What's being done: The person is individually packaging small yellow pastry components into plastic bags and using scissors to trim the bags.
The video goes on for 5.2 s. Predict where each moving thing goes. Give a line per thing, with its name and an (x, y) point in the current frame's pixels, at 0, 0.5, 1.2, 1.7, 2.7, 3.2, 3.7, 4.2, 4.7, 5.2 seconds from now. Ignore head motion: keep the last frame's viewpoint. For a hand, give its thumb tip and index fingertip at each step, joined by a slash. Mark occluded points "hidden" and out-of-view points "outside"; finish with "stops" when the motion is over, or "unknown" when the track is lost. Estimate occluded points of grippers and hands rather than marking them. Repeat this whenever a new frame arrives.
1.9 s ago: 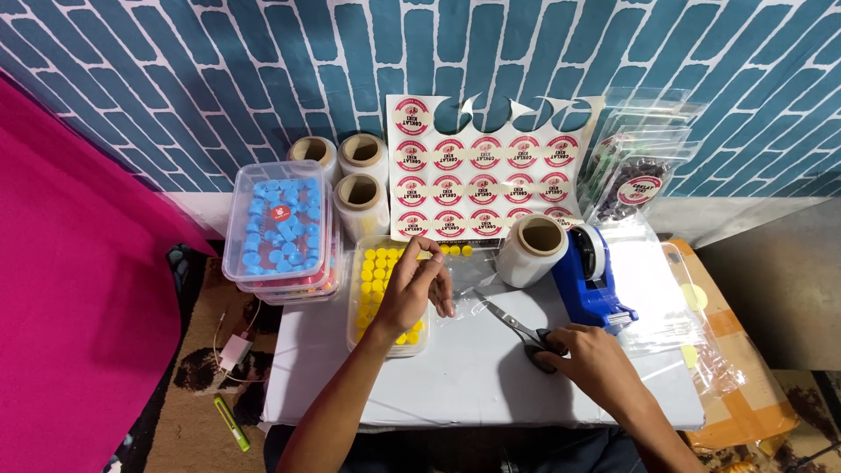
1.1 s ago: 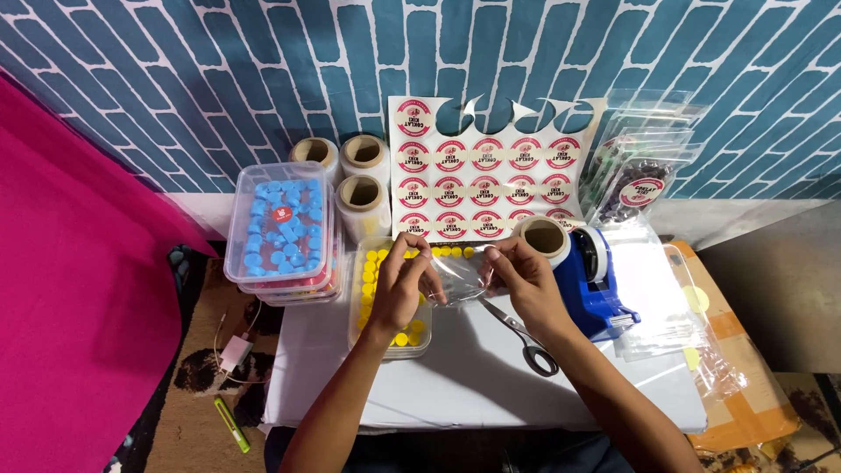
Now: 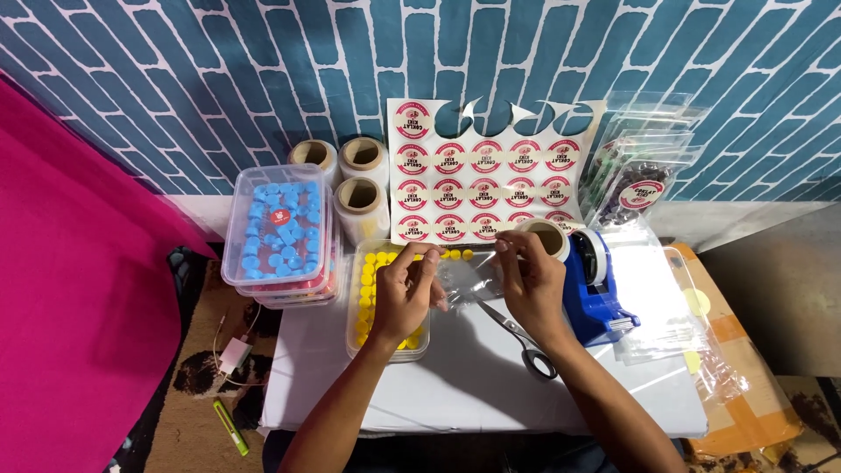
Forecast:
black-handled scissors: (520, 340) (520, 340) (520, 340) (520, 340) (520, 342) (497, 364) (479, 339) (478, 337) (481, 335) (479, 324)
clear plastic wrapper piece: (465, 279) (466, 279) (466, 277) (463, 281) (453, 281) (456, 281) (451, 280) stops
left hand: (434, 260)/(446, 258) (436, 263)/(446, 271) (433, 255)/(441, 265) (429, 252)/(435, 262) (418, 240)/(418, 258) (419, 241)/(421, 257) (420, 243)/(427, 255) (422, 244)/(427, 257) (426, 246)/(432, 257) (430, 249)/(432, 264)
right hand: (506, 242)/(499, 235) (508, 249)/(499, 243) (503, 250)/(495, 246) (490, 251)/(486, 248) (543, 372)/(552, 364) (530, 394)/(509, 409) (496, 365)/(485, 387) (481, 364)/(485, 384) (491, 359)/(478, 377) (486, 345)/(476, 367)

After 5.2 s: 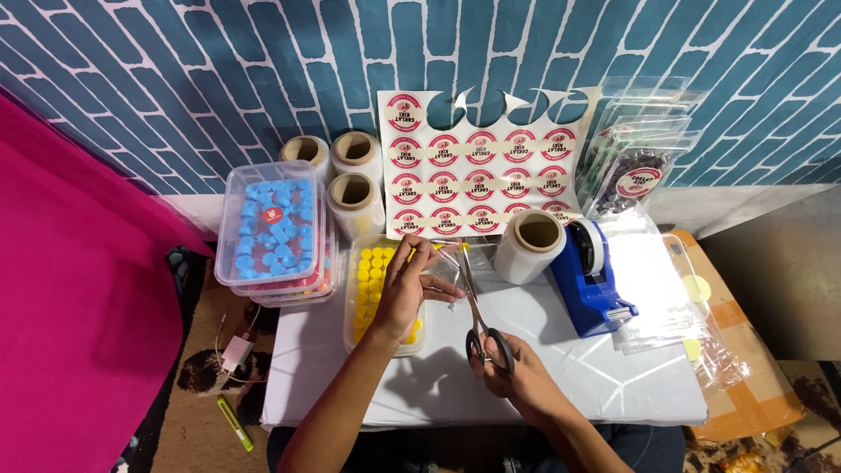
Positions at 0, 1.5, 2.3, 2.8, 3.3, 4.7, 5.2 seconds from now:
black-handled scissors: (477, 317) (475, 294) (517, 333) (536, 346) (536, 343) (537, 357) (537, 357)
clear plastic wrapper piece: (445, 269) (448, 267) (448, 271) (460, 281) (453, 283) (464, 292) (457, 280)
left hand: (427, 243)/(429, 258) (435, 247)/(440, 258) (429, 245)/(430, 262) (454, 268)/(449, 282) (464, 274)/(451, 287) (457, 265)/(462, 278) (434, 252)/(442, 261)
right hand: (484, 337)/(475, 359) (474, 322)/(481, 340) (519, 342)/(519, 353) (550, 379)/(568, 372) (550, 376)/(565, 368) (484, 294)/(479, 276) (478, 294)/(484, 271)

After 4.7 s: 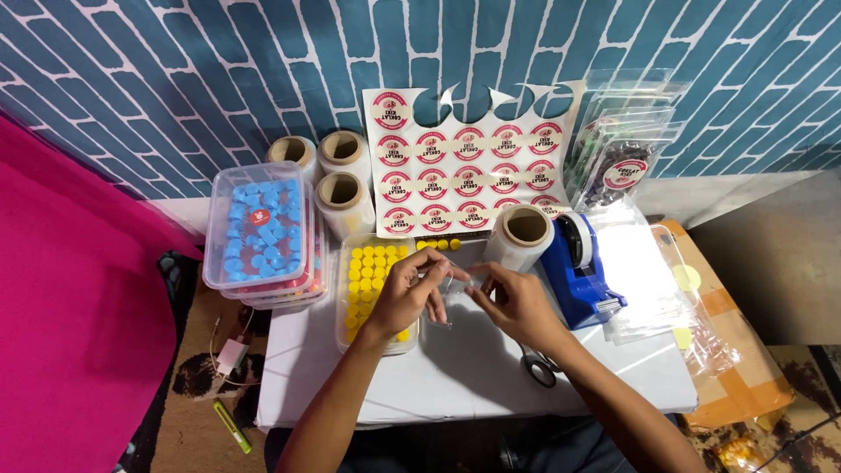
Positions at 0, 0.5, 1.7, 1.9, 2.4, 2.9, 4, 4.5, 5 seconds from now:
clear plastic wrapper piece: (453, 289) (447, 277) (455, 271) (456, 272) (461, 272) (441, 279) stops
left hand: (445, 263)/(451, 275) (422, 250)/(430, 258) (444, 270)/(443, 273) (443, 278)/(442, 274) (441, 273)/(448, 263) (418, 258)/(429, 258) (423, 263)/(421, 251) (402, 268)/(406, 262) (401, 297)/(410, 281)
right hand: (474, 290)/(468, 273) (469, 290)/(474, 267) (468, 265)/(464, 249) (471, 265)/(470, 252) (486, 254)/(485, 248) (478, 271)/(471, 265) (467, 268)/(461, 268) (476, 262)/(471, 261) (471, 264)/(468, 263)

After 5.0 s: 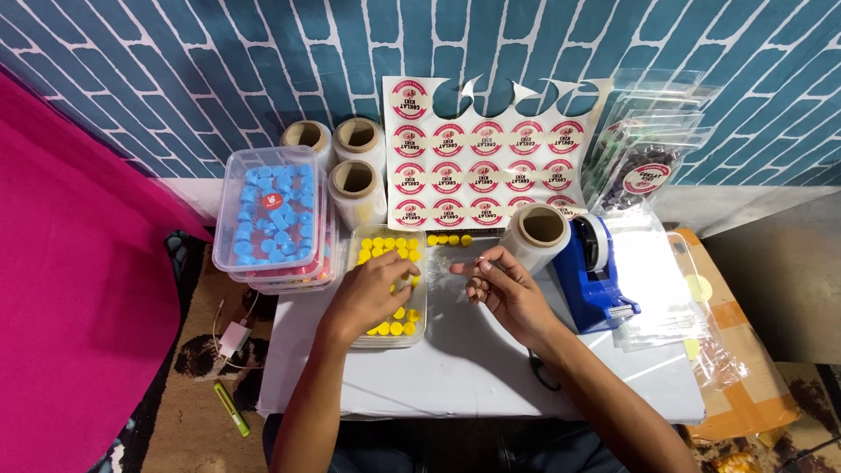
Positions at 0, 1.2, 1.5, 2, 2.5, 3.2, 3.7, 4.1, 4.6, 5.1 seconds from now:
left hand: (409, 291)/(418, 276) (449, 290)/(450, 272) (450, 294)/(449, 275) (454, 293)/(451, 277) (452, 309)/(450, 266) (446, 279)/(446, 269) (425, 265)/(438, 267) (432, 271)/(445, 268) (428, 267)/(439, 264) (445, 273)/(452, 274)
right hand: (483, 263)/(479, 261) (476, 271)/(471, 267) (477, 270)/(470, 266) (476, 273)/(470, 266) (473, 282)/(459, 256) (470, 286)/(456, 254) (479, 275)/(474, 264) (465, 282)/(458, 261) (457, 288)/(456, 279) (458, 281)/(453, 270)

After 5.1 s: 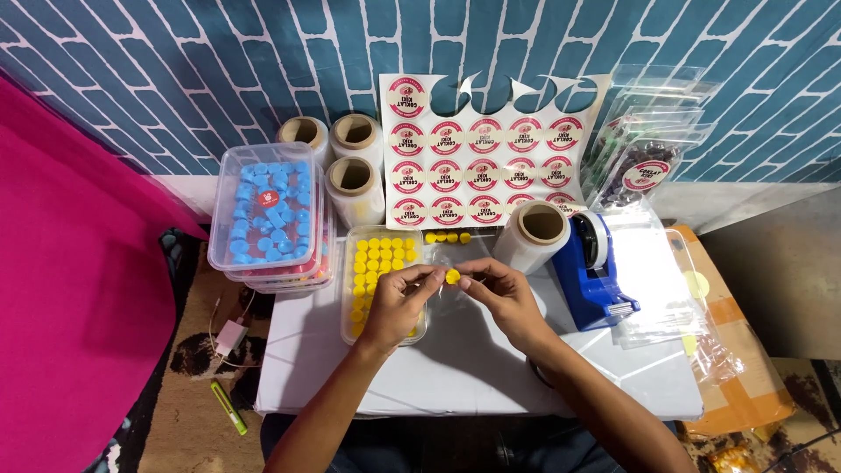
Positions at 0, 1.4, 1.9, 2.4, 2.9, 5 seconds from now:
small round yellow pastry: (452, 276) (456, 277) (456, 276) (451, 280) (457, 293) (459, 273)
left hand: (444, 270)/(451, 271) (450, 277)/(445, 248) (454, 279)/(452, 270) (448, 280)/(447, 276) (458, 290)/(461, 291) unknown

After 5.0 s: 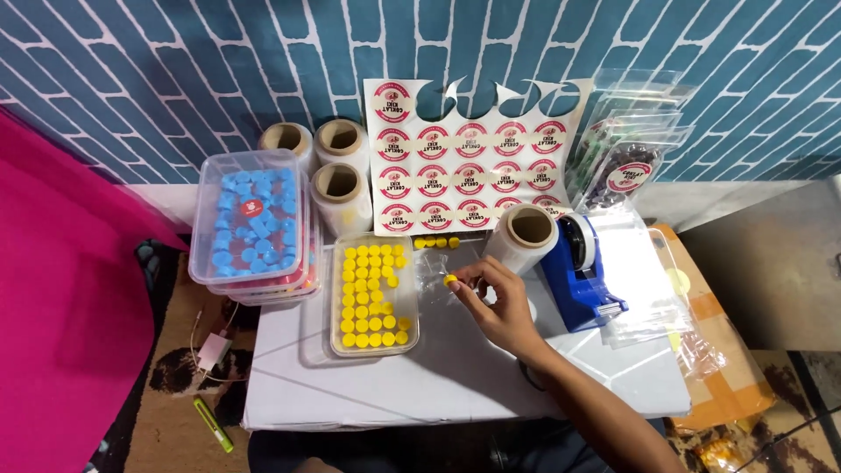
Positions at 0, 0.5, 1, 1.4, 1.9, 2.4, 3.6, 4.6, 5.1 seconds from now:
clear plastic wrapper piece: (438, 279) (439, 281) (442, 276) (444, 276) (441, 291) (445, 295) (446, 290) (458, 272) (450, 289)

